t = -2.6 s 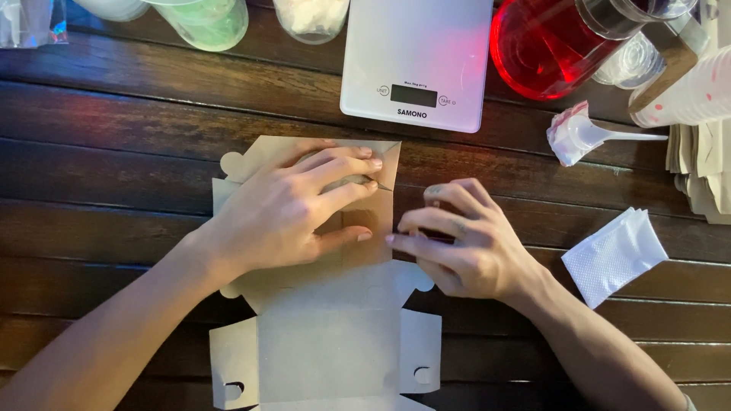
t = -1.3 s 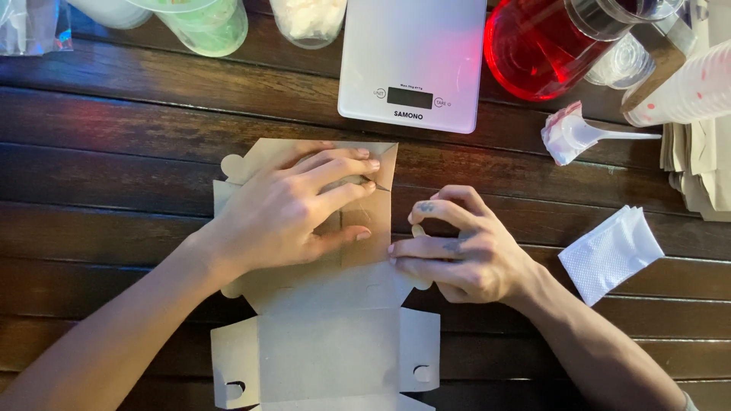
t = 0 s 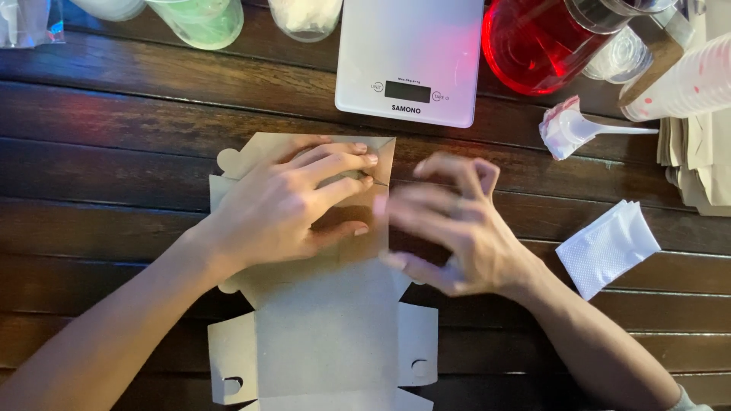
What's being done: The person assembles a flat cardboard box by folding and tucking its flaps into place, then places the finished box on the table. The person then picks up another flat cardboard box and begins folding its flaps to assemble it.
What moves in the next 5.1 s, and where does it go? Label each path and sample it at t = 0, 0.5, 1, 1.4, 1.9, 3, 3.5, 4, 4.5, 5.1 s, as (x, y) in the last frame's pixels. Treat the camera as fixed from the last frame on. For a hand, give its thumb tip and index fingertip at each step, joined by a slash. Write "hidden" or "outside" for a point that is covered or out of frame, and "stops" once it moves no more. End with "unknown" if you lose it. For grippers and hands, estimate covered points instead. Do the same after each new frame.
right hand: (387, 259)/(377, 206) (382, 217)/(385, 159) (384, 264)/(384, 243) (390, 223)/(388, 195) (391, 244)/(389, 232) (396, 252)/(394, 251) (394, 215)/(385, 204) (402, 238)/(394, 239) (402, 247)/(400, 237) (404, 236)/(389, 227)

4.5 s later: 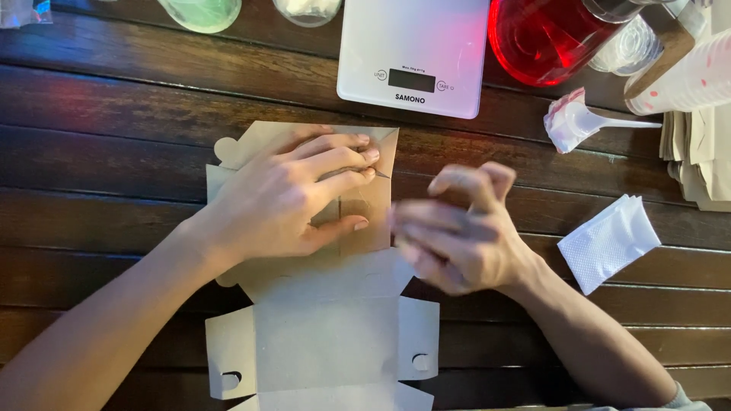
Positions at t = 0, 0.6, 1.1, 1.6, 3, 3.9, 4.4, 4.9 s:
right hand: (407, 240)/(404, 230) (409, 229)/(393, 220) (402, 256)/(390, 252) (405, 218)/(392, 206) (402, 241)/(395, 236) (401, 235)/(388, 212) (393, 269)/(394, 246) (401, 211)/(391, 186)

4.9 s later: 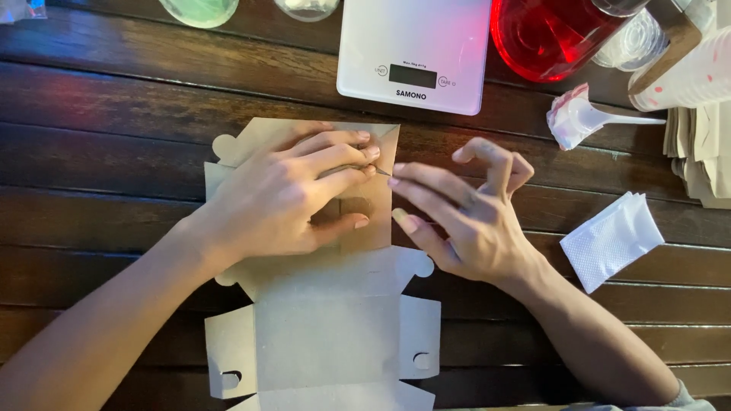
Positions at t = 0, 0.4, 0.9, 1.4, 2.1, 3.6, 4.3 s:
right hand: (402, 208)/(392, 182) (403, 230)/(392, 215) (395, 263)/(391, 249) (399, 219)/(391, 191) (398, 252)/(390, 246) (395, 242)/(389, 195) (397, 274)/(395, 233)

